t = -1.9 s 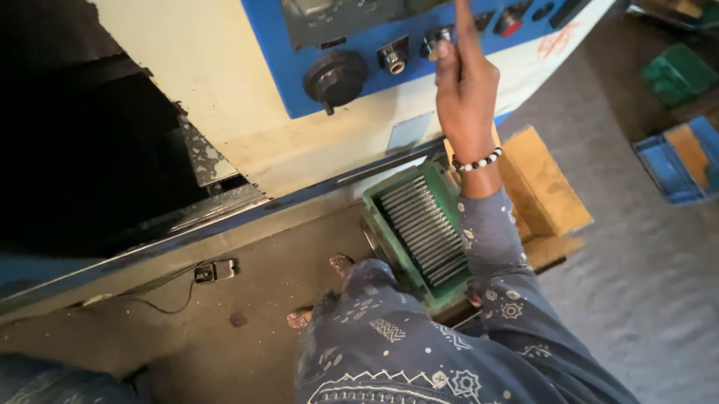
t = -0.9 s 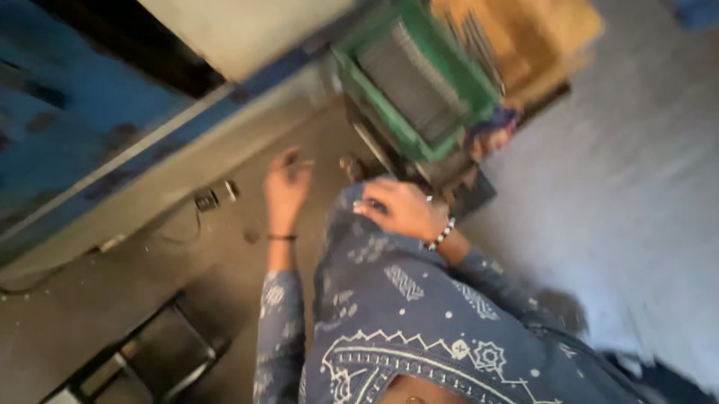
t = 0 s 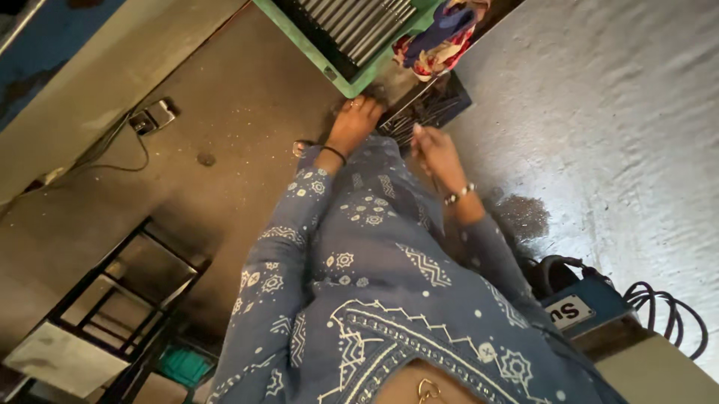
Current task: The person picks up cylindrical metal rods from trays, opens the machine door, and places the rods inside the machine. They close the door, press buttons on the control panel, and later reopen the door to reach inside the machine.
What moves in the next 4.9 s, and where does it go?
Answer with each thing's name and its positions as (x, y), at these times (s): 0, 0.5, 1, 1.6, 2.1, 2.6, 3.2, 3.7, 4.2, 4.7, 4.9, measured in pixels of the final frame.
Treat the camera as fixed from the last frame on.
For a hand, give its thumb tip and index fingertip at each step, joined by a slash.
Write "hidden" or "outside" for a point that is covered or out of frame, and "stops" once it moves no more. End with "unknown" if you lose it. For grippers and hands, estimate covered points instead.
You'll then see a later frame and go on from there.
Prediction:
machined steel rod: (419, 137) (395, 150) (391, 144) (447, 72) outside outside hidden hidden hidden hidden hidden
small metal gauge: hidden (363, 119) (369, 105) (350, 111) (374, 83) hidden hidden hidden hidden hidden hidden
left hand: (378, 110)/(387, 94) (378, 111)/(377, 104) (378, 105)/(385, 90) (352, 116)/(358, 91) (395, 66)/(395, 64) (270, 174)/(257, 162) (280, 332)/(284, 328) (176, 396)/(175, 392) outside outside outside
right hand: (412, 123)/(412, 143) (373, 110)/(371, 129) (370, 105)/(367, 122) (450, 22)/(432, 41) outside outside (260, 84)/(247, 60) (147, 396)/(146, 394) outside outside outside

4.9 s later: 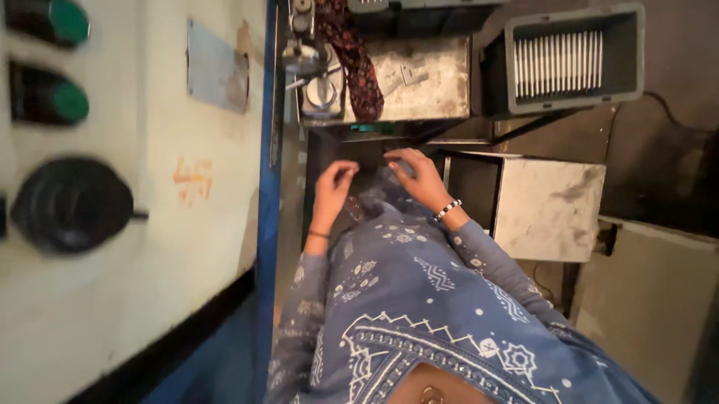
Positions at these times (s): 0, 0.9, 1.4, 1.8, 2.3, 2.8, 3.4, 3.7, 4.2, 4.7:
blue sliding machine door with window grid: (213, 370) (213, 370) (213, 370) (213, 370) (213, 370) (213, 370) (213, 370) outside outside outside
cylindrical steel rod: hidden hidden hidden hidden outside (308, 202) (153, 402) outside outside outside
left hand: (355, 166)/(358, 162) (359, 142)/(349, 135) (369, 147)/(357, 145) (378, 148)/(365, 147) (323, 225)/(316, 221) (233, 392)/(225, 388) outside outside outside outside
right hand: (393, 164)/(389, 154) (351, 9)/outside outside outside outside (297, 199)/(290, 209) outside outside outside outside

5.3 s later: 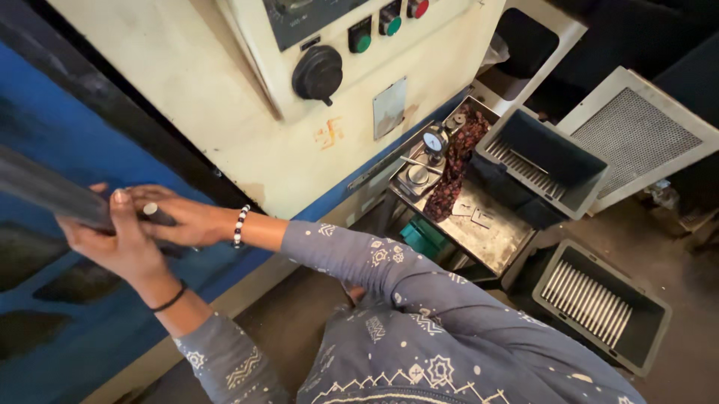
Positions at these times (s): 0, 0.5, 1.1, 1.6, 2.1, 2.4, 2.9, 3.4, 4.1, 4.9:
blue sliding machine door with window grid: (67, 241) (65, 240) (59, 246) (50, 229) (25, 219) (43, 224) (95, 242) (85, 208) (67, 242) (77, 248)
cylindrical steel rod: (161, 218) (173, 225) (174, 235) (173, 228) (174, 217) (168, 220) (161, 228) (170, 224) (167, 228) (166, 231)
left hand: (119, 192)/(88, 188) (127, 192)/(102, 183) (123, 207)/(91, 193) (127, 197)/(94, 184) (135, 178)/(113, 164) (126, 175)/(100, 163) (106, 203)/(86, 187) (120, 202)/(94, 195) (116, 200)/(93, 188) (113, 208)/(75, 190)
right hand: (124, 234)/(97, 199) (128, 223)/(108, 181) (132, 236)/(105, 200) (132, 229)/(107, 192) (137, 201)/(120, 181) (124, 204)/(109, 186) (111, 231)/(82, 192) (123, 233)/(95, 200) (122, 233)/(94, 195) (125, 239)/(99, 196)

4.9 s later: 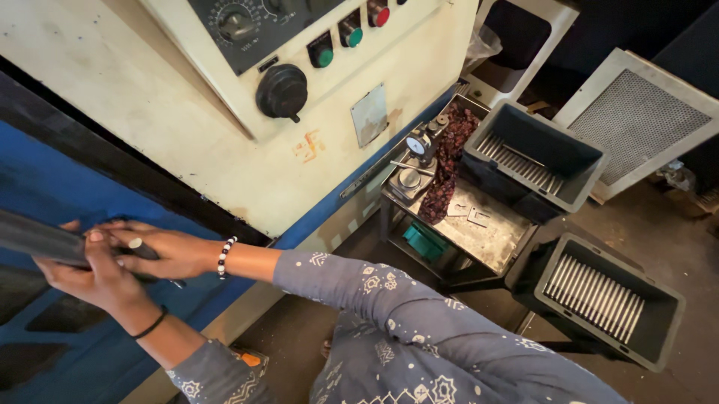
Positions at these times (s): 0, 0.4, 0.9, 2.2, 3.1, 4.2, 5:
blue sliding machine door with window grid: (67, 281) (55, 277) (52, 277) (68, 281) (48, 269) (193, 271) (57, 263)
cylindrical steel rod: (152, 257) (152, 254) (155, 258) (428, 211) (442, 210) (380, 284) (307, 276)
left hand: (97, 239)/(59, 225) (102, 240)/(75, 233) (104, 237)/(85, 232) (102, 248)/(82, 250) (125, 222)/(96, 218) (376, 300)/(380, 282) (111, 235)/(19, 268)
right hand: (110, 269)/(83, 229) (124, 271)/(96, 237) (132, 273)/(106, 239) (419, 213)/(435, 197) (436, 221)/(410, 234) (374, 295)/(379, 284) (292, 285)/(292, 286)

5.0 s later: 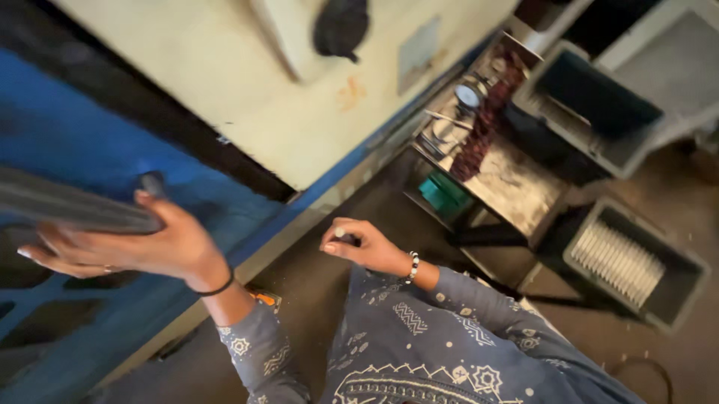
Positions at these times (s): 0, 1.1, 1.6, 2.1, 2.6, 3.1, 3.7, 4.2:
blue sliding machine door with window grid: (84, 219) outside outside outside outside outside outside outside
cylindrical steel rod: (345, 236) (239, 247) (140, 218) (39, 172) (51, 167) (8, 182) outside outside
machined steel rod: hidden hidden hidden outside (20, 166) (25, 209) (28, 211) (29, 214)
left hand: (138, 188)/(44, 224) (10, 315)/outside outside outside outside outside outside outside
right hand: (330, 245)/(328, 245) (212, 240)/(218, 248) (76, 199)/(94, 214) outside (49, 126)/(32, 149) outside (11, 234)/(21, 170) (20, 238)/(23, 173)

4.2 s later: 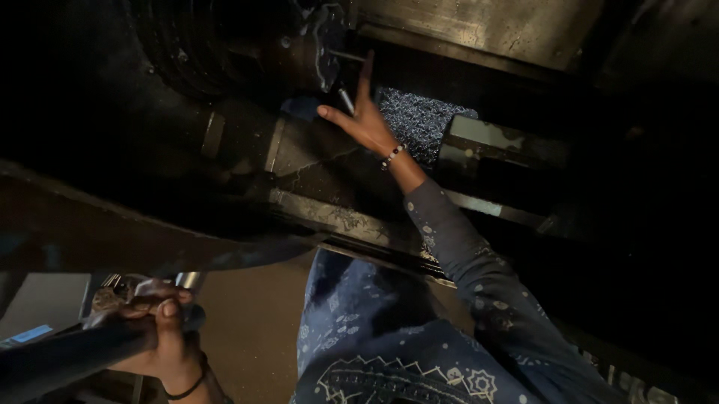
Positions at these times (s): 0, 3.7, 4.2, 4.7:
machined steel rod: (346, 101) outside outside outside
right hand: (322, 113)/(375, 55) outside outside outside

